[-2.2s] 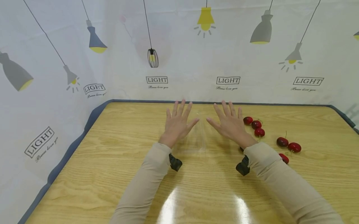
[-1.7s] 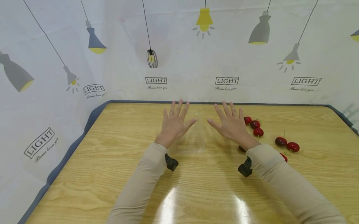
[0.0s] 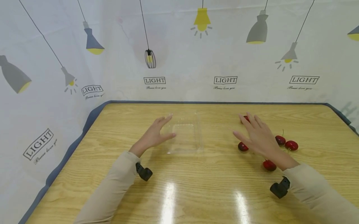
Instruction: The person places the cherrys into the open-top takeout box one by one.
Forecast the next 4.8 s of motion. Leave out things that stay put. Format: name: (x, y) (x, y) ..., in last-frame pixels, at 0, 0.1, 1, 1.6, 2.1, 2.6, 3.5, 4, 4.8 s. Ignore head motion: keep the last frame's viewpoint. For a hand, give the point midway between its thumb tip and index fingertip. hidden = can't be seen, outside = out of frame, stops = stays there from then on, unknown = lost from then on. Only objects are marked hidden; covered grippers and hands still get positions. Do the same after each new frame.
left hand: (174, 124) (174, 125) (171, 130) (170, 131) stops
right hand: (235, 123) (236, 124) (253, 135) (261, 141) (265, 141) (261, 143) (255, 148) (252, 149) (249, 151)

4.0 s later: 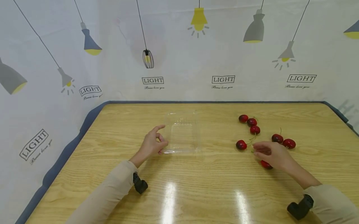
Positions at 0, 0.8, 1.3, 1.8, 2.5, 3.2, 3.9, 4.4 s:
red cherry with stem: (266, 164) (266, 164) (266, 164) (265, 166) (268, 167) (267, 167) (263, 166) (259, 166)

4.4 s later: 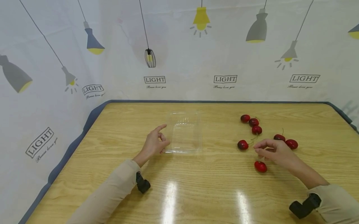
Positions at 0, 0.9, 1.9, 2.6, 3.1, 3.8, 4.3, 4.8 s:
red cherry with stem: (260, 166) (252, 165) (246, 157) (243, 151) (237, 146) (232, 144) (226, 142) (219, 139)
right hand: (252, 147) (250, 148) (247, 147) (245, 142) (240, 139) (233, 133) (227, 131) (219, 128)

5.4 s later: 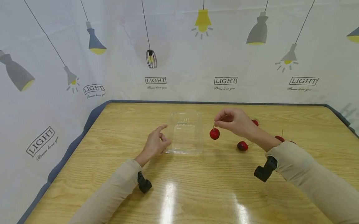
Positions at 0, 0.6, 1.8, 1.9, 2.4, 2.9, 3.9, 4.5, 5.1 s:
red cherry with stem: (214, 134) (205, 128) (195, 120) (194, 119) (189, 119) (185, 119) (183, 119) (181, 122) (180, 124)
right hand: (214, 123) (206, 117) (193, 109) (192, 108) (187, 108) (183, 109) (182, 109) (181, 112) (179, 115)

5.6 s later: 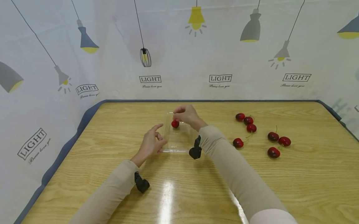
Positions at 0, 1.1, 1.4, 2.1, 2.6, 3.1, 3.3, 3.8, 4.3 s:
right hand: (174, 115) (176, 114) (177, 112) (177, 112) (181, 118) (191, 120) (197, 119) (218, 115) (230, 116)

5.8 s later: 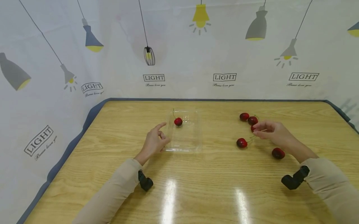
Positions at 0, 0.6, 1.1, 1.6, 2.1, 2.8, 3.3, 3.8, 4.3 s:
right hand: (251, 129) (250, 133) (249, 136) (247, 137) (245, 138) (244, 140) stops

